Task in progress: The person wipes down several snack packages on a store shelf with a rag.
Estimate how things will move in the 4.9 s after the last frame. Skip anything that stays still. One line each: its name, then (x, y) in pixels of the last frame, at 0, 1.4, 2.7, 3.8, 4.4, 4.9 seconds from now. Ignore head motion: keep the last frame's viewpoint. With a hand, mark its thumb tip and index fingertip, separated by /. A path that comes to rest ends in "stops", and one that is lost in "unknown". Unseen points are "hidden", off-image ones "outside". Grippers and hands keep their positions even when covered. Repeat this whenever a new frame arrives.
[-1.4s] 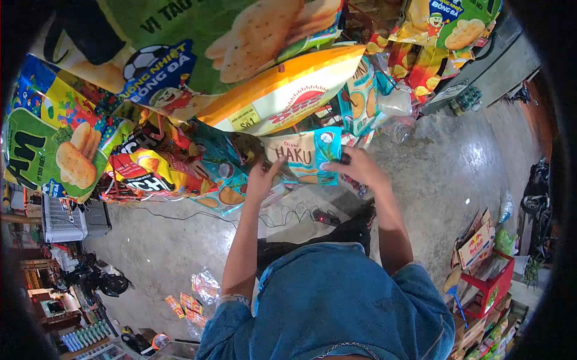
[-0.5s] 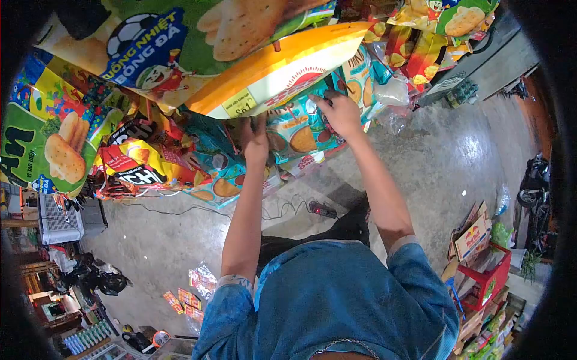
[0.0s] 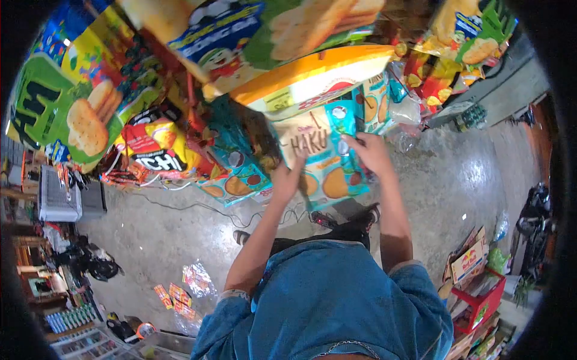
red and grey plaid rag: hidden (361, 193) (349, 186) (328, 174) (337, 150) (338, 185)
teal Haku cracker bag: (323, 155) (326, 193) (311, 160) (300, 139) stops
left hand: (302, 156)/(297, 154) (309, 189)/(309, 196) (298, 154)/(289, 164) (298, 166)/(296, 161) (294, 205)/(295, 199) (275, 245)/(280, 239)
right hand: (345, 138)/(355, 146) (345, 162)/(349, 162) (330, 163)/(336, 153) (330, 150)/(329, 148) (317, 117)/(312, 116) (336, 161)/(332, 161)

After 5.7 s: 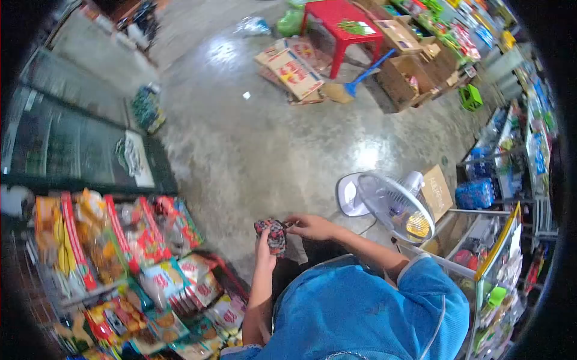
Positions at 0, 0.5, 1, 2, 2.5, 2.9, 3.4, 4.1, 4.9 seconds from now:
red and grey plaid rag: (271, 236) (274, 114) (358, 46) (492, 87) (509, 96) (519, 102) (526, 112) stops
small black plastic case: hidden hidden hidden (530, 129) (530, 129) (530, 129) (530, 129) (531, 131) (515, 122)
left hand: (266, 227)/(273, 226) (276, 103)/(279, 108) (362, 40)/(362, 46) (495, 86)/(492, 93) (511, 94)/(508, 97) (520, 103)/(517, 104) (527, 112)/(525, 115) (529, 113)/(527, 117) (528, 109)/(526, 113)
right hand: (289, 231)/(285, 222) (324, 113)/(327, 110) (385, 77)/(386, 80) (493, 86)/(495, 91) (509, 96)/(510, 100) (519, 100)/(520, 106) (525, 109)/(527, 116) (533, 117)/(535, 124) (521, 121)/(518, 123)

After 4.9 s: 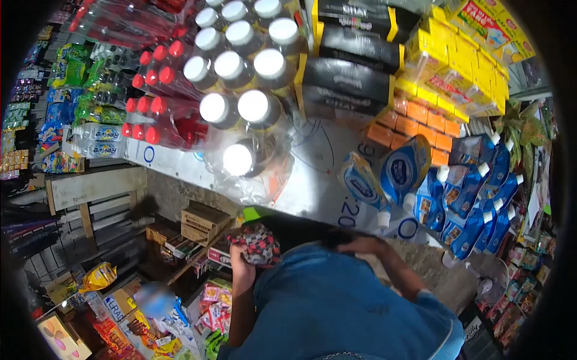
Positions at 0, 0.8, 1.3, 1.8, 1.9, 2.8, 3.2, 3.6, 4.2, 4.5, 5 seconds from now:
red and grey plaid rag: (255, 244) (270, 250) (276, 282) (316, 286) (323, 282) (376, 259) (347, 257) (306, 243) (308, 249) (345, 278) (365, 332)
left hand: (244, 246)/(250, 230) (259, 251)/(258, 234) (265, 283)/(265, 278) (306, 287)/(306, 276) (313, 282)/(313, 271) (374, 253)/(376, 241) (350, 251)/(347, 247) (308, 233)/(308, 232) (316, 244)/(317, 238) (356, 274)/(356, 269) (373, 331)/(375, 327)
right hand: (337, 249)/(332, 233) (338, 234)/(337, 232) (344, 250)/(343, 238) (386, 266)/(381, 259) (393, 266)/(387, 258) (415, 262)/(410, 257) (361, 316)/(352, 314) (378, 303)/(369, 299) (340, 322)/(332, 311) (338, 332)/(347, 328) (331, 346)/(345, 341)

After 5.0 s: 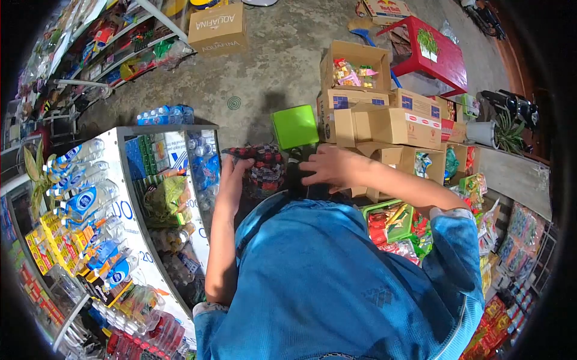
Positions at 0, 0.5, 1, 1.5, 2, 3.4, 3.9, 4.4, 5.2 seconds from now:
red and grey plaid rag: (261, 169) (252, 134) (212, 89) (212, 72) (246, 7) outside outside outside outside
left hand: (248, 161)/(249, 155) (242, 123)/(244, 120) (204, 77)/(209, 76) (204, 61)/(209, 62) outside/(239, 0) outside outside outside unknown
right hand: (331, 192)/(303, 182) (317, 167)/(300, 159) (299, 122)/(290, 136) (288, 76)/(295, 94) (314, 9)/(316, 23) outside outside outside outside

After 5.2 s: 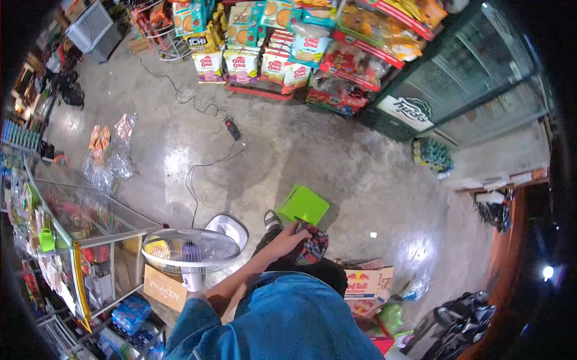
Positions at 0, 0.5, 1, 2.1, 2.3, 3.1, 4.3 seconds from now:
red and grey plaid rag: (310, 243) (286, 174) (249, 105) (151, 112) (149, 115) (166, 91) (197, 51)
left hand: (309, 234)/(308, 226) (278, 163)/(280, 162) (234, 98)/(238, 102) (141, 114)/(145, 116) (138, 118)/(144, 120) (156, 87)/(162, 89) (194, 44)/(198, 46)
right hand: (339, 307)/(337, 306) (358, 252)/(356, 252) (367, 189)/(364, 191) (252, 73)/(253, 77) (266, 84)/(267, 87) (279, 92)/(280, 95) (243, 119)/(245, 125)

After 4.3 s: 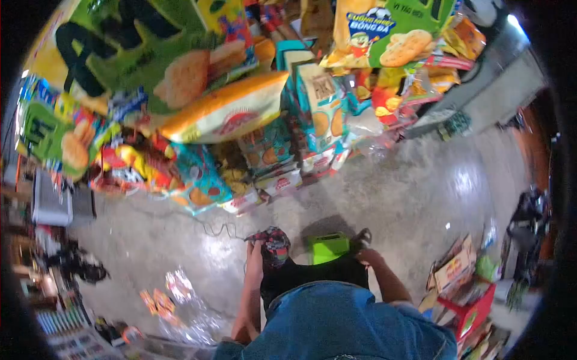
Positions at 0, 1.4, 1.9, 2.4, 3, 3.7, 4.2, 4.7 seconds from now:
red and grey plaid rag: (272, 247) (320, 216) (324, 213) (318, 200) (318, 205) (329, 215) (327, 215) (332, 209)
teal Haku cracker bag: (322, 106) (322, 106) (322, 106) (322, 106) (322, 106) (331, 114) (331, 117) (338, 136)
green plastic stool: (329, 247) (306, 241) (292, 256) (286, 248) hidden hidden hidden hidden
left hand: (260, 240)/(262, 235) (321, 212)/(318, 210) (323, 211)/(324, 207) (310, 198)/(310, 191) (308, 205)/(306, 194) (333, 137)/(315, 114) (336, 145)/(314, 120) (333, 155)/(322, 133)
right hand: (355, 260)/(357, 260) (309, 224)/(307, 221) (285, 237)/(285, 233) (316, 211)/(317, 201) (311, 209)/(320, 200) (320, 219)/(336, 208) (320, 217)/(331, 209) (329, 211)/(331, 205)

